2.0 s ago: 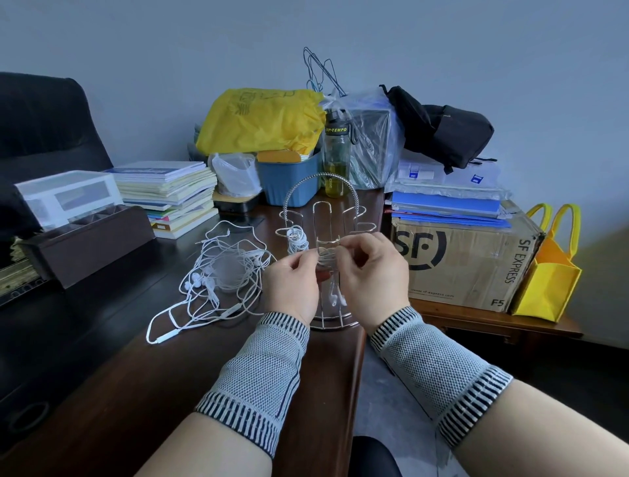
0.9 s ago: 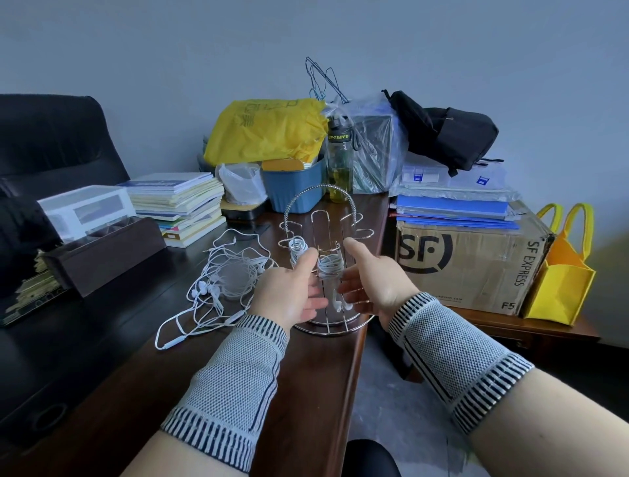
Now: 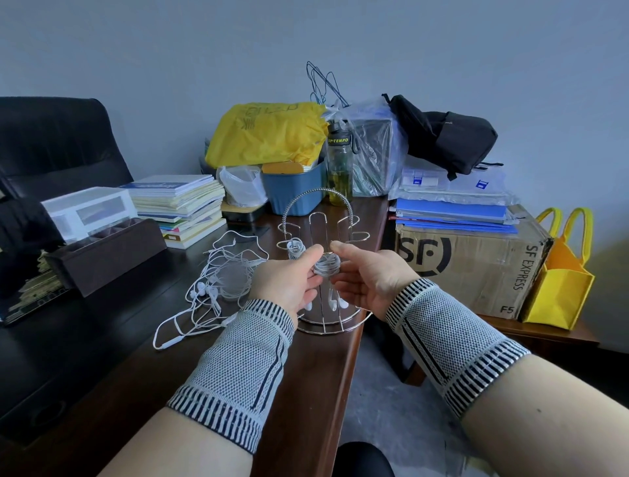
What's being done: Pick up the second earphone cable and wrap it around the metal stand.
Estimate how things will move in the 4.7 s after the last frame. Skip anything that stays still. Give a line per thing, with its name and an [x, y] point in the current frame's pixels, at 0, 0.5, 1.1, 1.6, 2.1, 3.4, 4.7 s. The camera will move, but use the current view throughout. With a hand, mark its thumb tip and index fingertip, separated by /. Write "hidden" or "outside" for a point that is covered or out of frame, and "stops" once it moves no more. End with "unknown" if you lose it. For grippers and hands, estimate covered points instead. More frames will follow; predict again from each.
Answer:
white earphone cable: [327, 265] [328, 260] [325, 253] [325, 253] [327, 252] [306, 223] [306, 223]
left hand: [321, 246]/[320, 260] [319, 245]/[317, 253] [298, 268]/[308, 275] [296, 285]/[306, 283] [315, 242]/[321, 269] [281, 296]/[293, 291] [296, 298]/[308, 285]
right hand: [326, 243]/[332, 270] [327, 245]/[332, 259] [357, 261]/[348, 267] [354, 260]/[347, 259] [336, 237]/[336, 272] [332, 324]/[345, 285] [317, 302]/[323, 293]

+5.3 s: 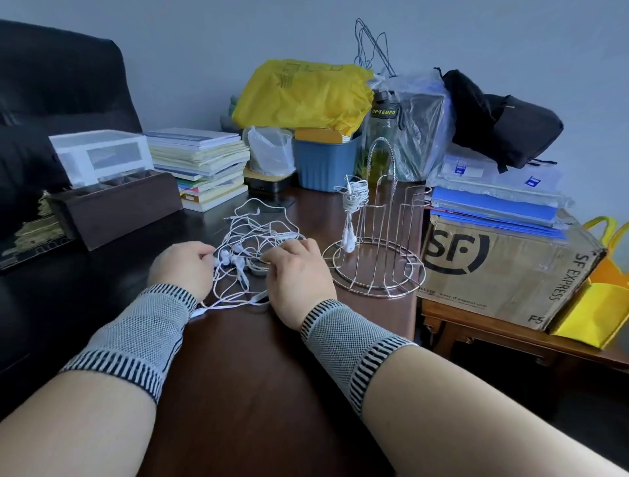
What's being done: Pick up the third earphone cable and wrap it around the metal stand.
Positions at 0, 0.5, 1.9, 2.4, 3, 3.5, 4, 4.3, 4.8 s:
white earphone cable: [246, 260] [249, 265] [278, 264] [273, 265] [277, 247] [376, 137] [434, 162] [407, 198] [386, 165]
left hand: [206, 250]/[212, 246] [241, 258]/[239, 267] [278, 277]/[276, 271] [260, 261]/[265, 266] [236, 230]/[253, 213] [386, 151]/[369, 183] [383, 142]/[381, 167] [434, 160]/[412, 180] [358, 130]/[356, 146]
right hand: [269, 264]/[263, 257] [263, 270]/[250, 248] [298, 261]/[291, 254] [274, 269]/[283, 272] [297, 226]/[298, 228] [406, 132]/[407, 150] [513, 179]/[523, 177] [478, 166]/[460, 162] [440, 188]/[439, 205]

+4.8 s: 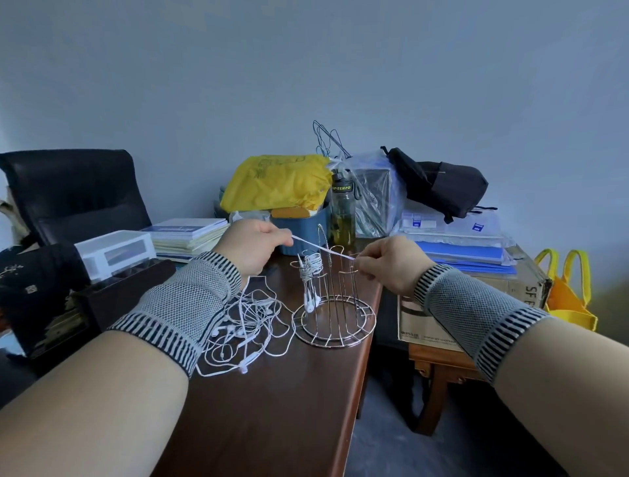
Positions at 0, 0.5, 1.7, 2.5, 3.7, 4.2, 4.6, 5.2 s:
white earphone cable: [319, 248] [301, 229] [309, 291] [311, 299] [316, 310] [325, 319] [322, 309] [319, 293]
left hand: [291, 231]/[290, 243] [291, 219]/[294, 225] [306, 281]/[304, 289] [306, 294]/[297, 314] [311, 307]/[305, 321] [291, 304]/[282, 313] [314, 301]/[308, 312] [308, 294]/[301, 303]
right hand: [356, 262]/[357, 273] [314, 234]/[312, 241] [311, 292]/[307, 289] [318, 266]/[314, 267] [323, 315]/[314, 294] [368, 330]/[372, 348] [329, 306]/[321, 309] [305, 305]/[293, 289]

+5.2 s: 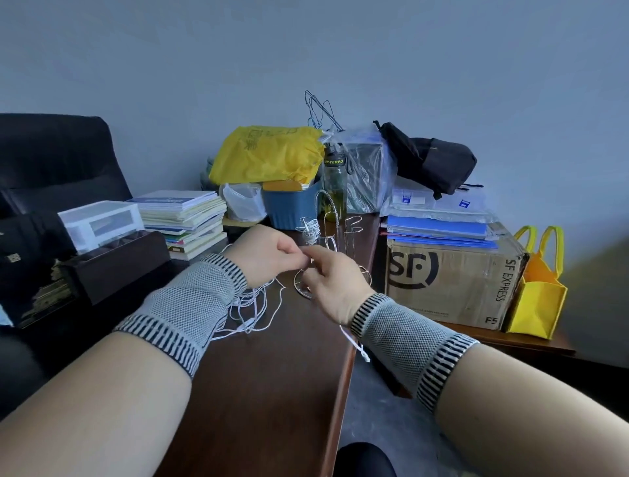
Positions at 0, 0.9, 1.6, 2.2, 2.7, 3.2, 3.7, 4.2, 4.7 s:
white earphone cable: [319, 258] [321, 265] [311, 267] [318, 264] [352, 274] [334, 250] [332, 263] [344, 262] [342, 247]
left hand: [309, 259]/[302, 268] [261, 249]/[254, 257] [270, 243]/[264, 250] [303, 255]/[291, 271] [320, 248]/[316, 241] [330, 243]/[332, 248] [335, 251]/[343, 251] [332, 265]/[334, 263] [328, 253]/[320, 243]
right hand: [306, 269]/[293, 254] [368, 267]/[363, 285] [329, 268]/[327, 258] [320, 272]/[317, 246] [360, 265]/[364, 287] [334, 258]/[332, 256] [328, 289]/[326, 300] [357, 267]/[352, 279] [361, 246]/[358, 259]

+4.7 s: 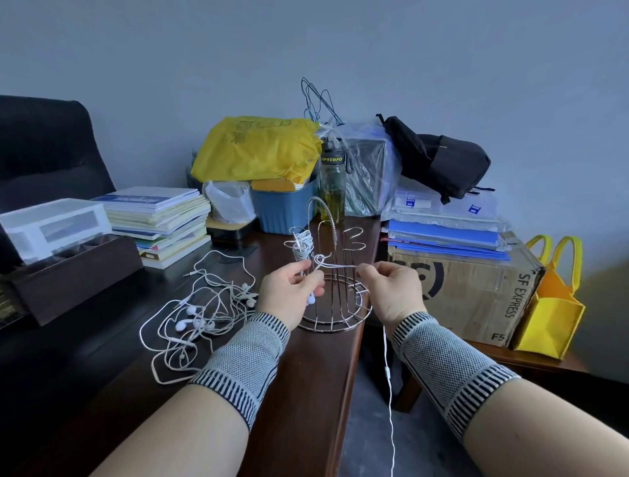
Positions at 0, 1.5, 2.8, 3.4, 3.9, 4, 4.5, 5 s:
metal wire stand: [328, 266] [311, 293] [317, 311] stops
white earphone cable: [337, 267] [341, 292] [345, 282] [342, 285] [370, 377] [376, 382] [354, 277] [354, 278]
left hand: [321, 273]/[311, 260] [333, 290]/[317, 267] [330, 286]/[323, 266] [336, 289]/[343, 286] [338, 293]/[345, 292] [343, 290]/[344, 289] [342, 290]/[350, 286] [339, 292]/[345, 285]
right hand: [361, 267]/[356, 283] [354, 289]/[352, 303] [367, 283]/[370, 297] [335, 258]/[350, 265] [330, 284]/[335, 290] [336, 287]/[343, 292] [350, 288]/[338, 287] [378, 282]/[373, 285]

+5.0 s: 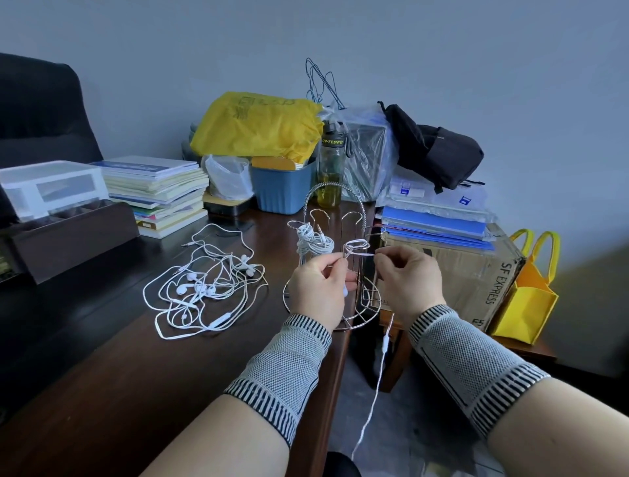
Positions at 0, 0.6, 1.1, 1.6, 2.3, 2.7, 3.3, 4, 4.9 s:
white earphone cable: [356, 248] [365, 247] [379, 334] [367, 247] [352, 246] [352, 247] [350, 274] [349, 247] [342, 252]
left hand: [341, 260]/[346, 254] [354, 259]/[362, 251] [343, 272]/[355, 282] [345, 262]/[354, 254] [348, 257]/[358, 262] [343, 249]/[354, 266] [341, 257]/[352, 277] [341, 255]/[353, 266] [337, 255]/[351, 271]
right hand: [378, 253]/[373, 255] [376, 225]/[391, 241] [348, 249]/[355, 256] [372, 261]/[371, 258] [356, 247]/[361, 249] [370, 252]/[381, 265] [337, 233]/[343, 238] [370, 265]/[379, 275] [342, 215]/[345, 223]

